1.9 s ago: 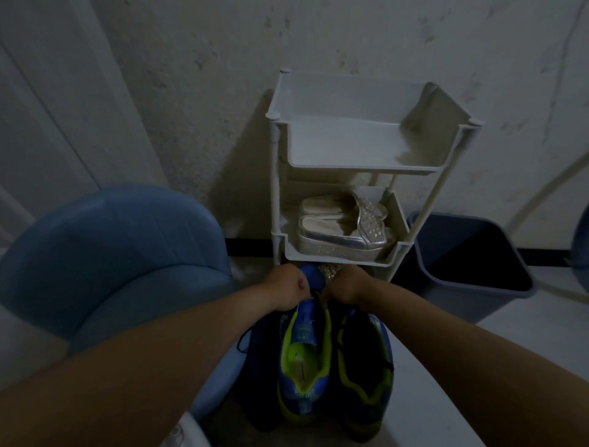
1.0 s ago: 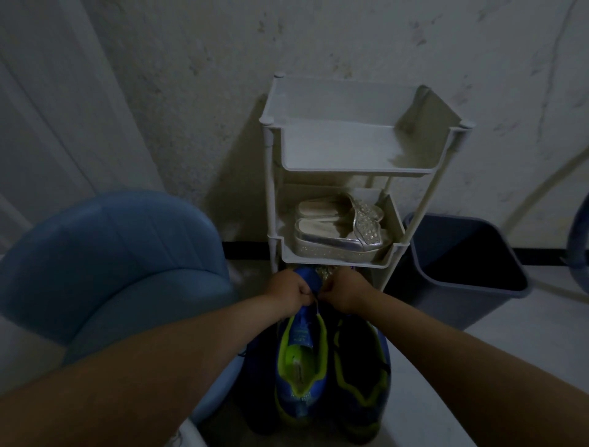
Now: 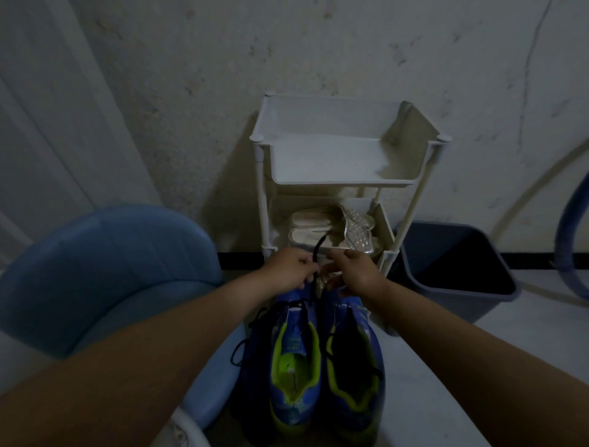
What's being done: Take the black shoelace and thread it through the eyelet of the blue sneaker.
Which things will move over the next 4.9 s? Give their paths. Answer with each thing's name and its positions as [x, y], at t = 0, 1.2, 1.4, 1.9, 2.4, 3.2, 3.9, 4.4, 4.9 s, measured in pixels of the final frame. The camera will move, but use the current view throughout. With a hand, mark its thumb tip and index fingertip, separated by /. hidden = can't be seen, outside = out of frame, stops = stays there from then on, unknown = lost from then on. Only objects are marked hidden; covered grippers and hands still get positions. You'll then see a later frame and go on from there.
black shoelace: [317, 258] [313, 251] [315, 249] [318, 249] [294, 262] [285, 266] [290, 275] [297, 282] [294, 286]
left hand: [318, 263]/[314, 275] [311, 227]/[318, 227] [303, 247]/[313, 243] [317, 258]/[317, 271] [279, 254]/[261, 233] [265, 263]/[266, 275] [288, 274]/[287, 289] [277, 276]/[277, 291] [287, 279]/[286, 290]
right hand: [331, 252]/[323, 260] [311, 276]/[307, 286] [315, 247]/[310, 262] [324, 233]/[311, 242] [307, 272]/[306, 282] [313, 262]/[317, 272] [298, 283]/[297, 279] [328, 283]/[323, 272] [307, 290]/[303, 284]

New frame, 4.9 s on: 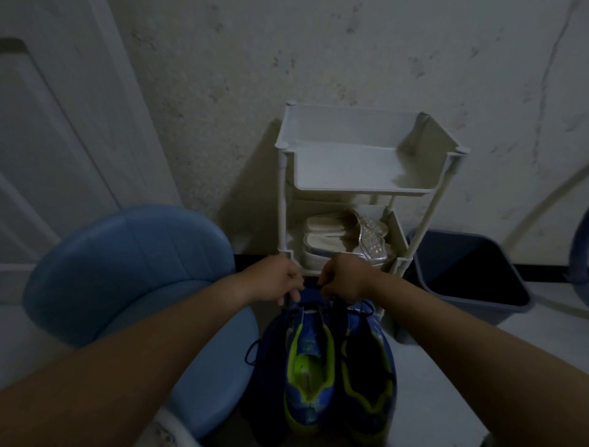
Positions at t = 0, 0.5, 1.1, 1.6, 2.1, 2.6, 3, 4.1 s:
black shoelace: [310, 288] [309, 280] [307, 310] [302, 312] [301, 313] [300, 313] [299, 313] [284, 288]
left hand: [303, 282]/[302, 292] [307, 276]/[306, 287] [303, 321]/[295, 322] [294, 315]/[295, 318] [296, 315]/[295, 316] [295, 316]/[293, 315] [297, 316]/[293, 316] [269, 268]/[283, 270]
right hand: [322, 293]/[319, 287] [310, 284]/[311, 277] [314, 303]/[315, 302] [309, 305]/[313, 304] [306, 307]/[312, 310] [307, 308]/[316, 303] [309, 309]/[316, 317] [315, 317]/[309, 303]

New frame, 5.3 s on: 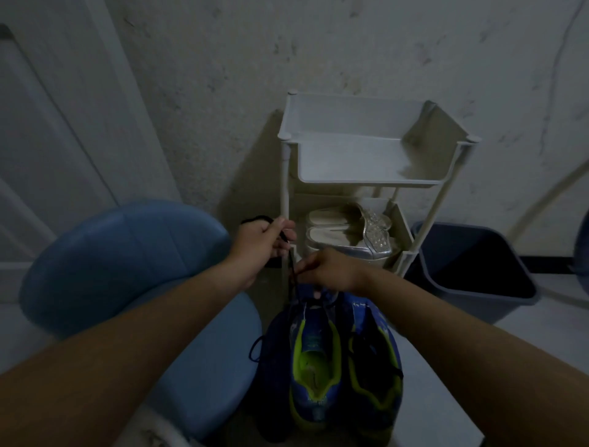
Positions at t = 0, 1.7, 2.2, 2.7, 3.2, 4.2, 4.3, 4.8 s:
black shoelace: [291, 255] [288, 295] [263, 312] [239, 329] [257, 334] [256, 297] [257, 290] [286, 270]
left hand: [280, 219]/[293, 228] [287, 310]/[283, 315] unknown
right hand: [298, 278]/[293, 278] [322, 319]/[304, 294] [321, 307]/[296, 295] [292, 311]/[295, 301] [288, 296]/[290, 300] [284, 258]/[280, 268] [292, 257]/[287, 268] [281, 254]/[279, 265]

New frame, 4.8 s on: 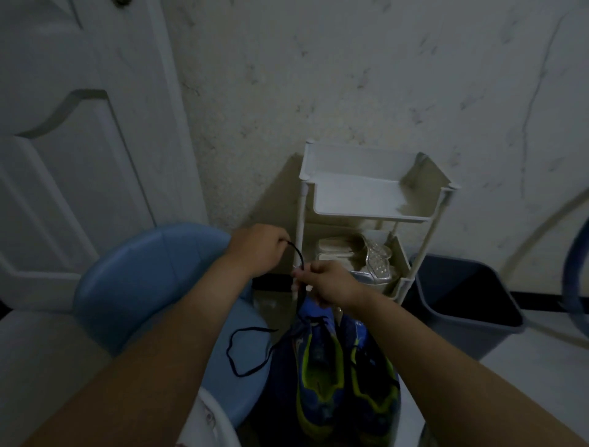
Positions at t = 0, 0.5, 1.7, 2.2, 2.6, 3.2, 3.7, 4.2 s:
black shoelace: [300, 286] [310, 274] [297, 288] [299, 318] [305, 325] [325, 326] [329, 325] [331, 326]
left hand: [285, 238]/[289, 240] [297, 239]/[308, 241] [262, 276]/[256, 277] [318, 295]/[325, 301] [314, 309]/[312, 319] [320, 321]/[318, 326] [321, 324]/[314, 332] [326, 329]/[319, 332]
right hand: [297, 271]/[295, 281] [311, 271]/[303, 283] [347, 295]/[351, 306] [320, 294]/[334, 304] [323, 334]/[332, 321] [336, 331]/[344, 327] [333, 327]/[342, 329] [333, 315]/[336, 318]

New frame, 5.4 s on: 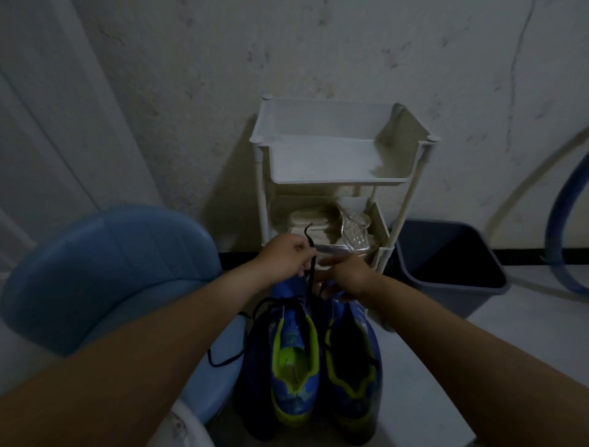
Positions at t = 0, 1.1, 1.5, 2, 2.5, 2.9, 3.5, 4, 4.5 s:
black shoelace: [312, 263] [307, 254] [305, 259] [307, 264] [302, 263] [289, 252] [294, 272] [295, 268] [296, 275]
left hand: [316, 249]/[310, 262] [307, 229]/[312, 236] [286, 282]/[294, 284] [286, 310]/[285, 289] [301, 244]/[305, 255] [273, 246]/[275, 251] [290, 263]/[285, 276] [272, 262]/[264, 276] [295, 267]/[288, 278]
right hand: [321, 277]/[317, 266] [306, 278]/[301, 281] [307, 251]/[304, 264] [316, 246]/[308, 260] [296, 248]/[296, 268] [310, 258]/[307, 269] [296, 277]/[284, 267] [319, 276]/[327, 277] [299, 278]/[301, 288]

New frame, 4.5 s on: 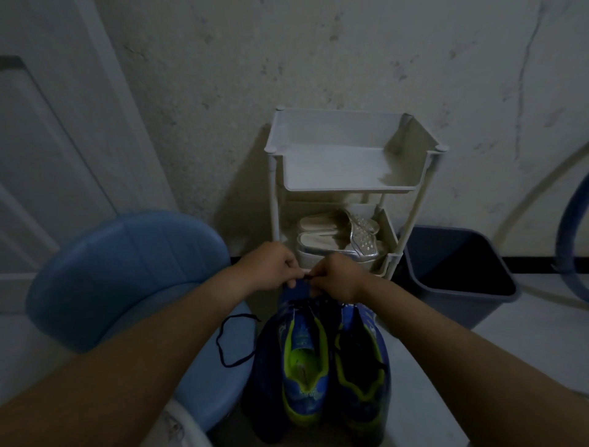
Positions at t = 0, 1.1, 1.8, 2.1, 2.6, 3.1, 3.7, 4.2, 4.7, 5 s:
black shoelace: [306, 279] [297, 313] [293, 318] [291, 315] [286, 298] [285, 282] [281, 265] [284, 267] [277, 265] [280, 280]
left hand: [306, 272]/[299, 282] [290, 327]/[288, 324] [291, 325]/[291, 321] [288, 312]/[289, 319] [276, 285]/[280, 293] [285, 294]/[287, 296] [279, 247]/[278, 256] [291, 288]/[289, 300] [268, 237]/[279, 242] [275, 290]/[286, 283]
right hand: [310, 282]/[312, 292] [305, 306]/[306, 303] [303, 308]/[311, 312] [298, 309]/[303, 311] [294, 301]/[290, 299] [285, 275]/[289, 283] [287, 283]/[287, 286] [283, 264]/[281, 270] [284, 289]/[284, 293] [282, 282]/[283, 287]

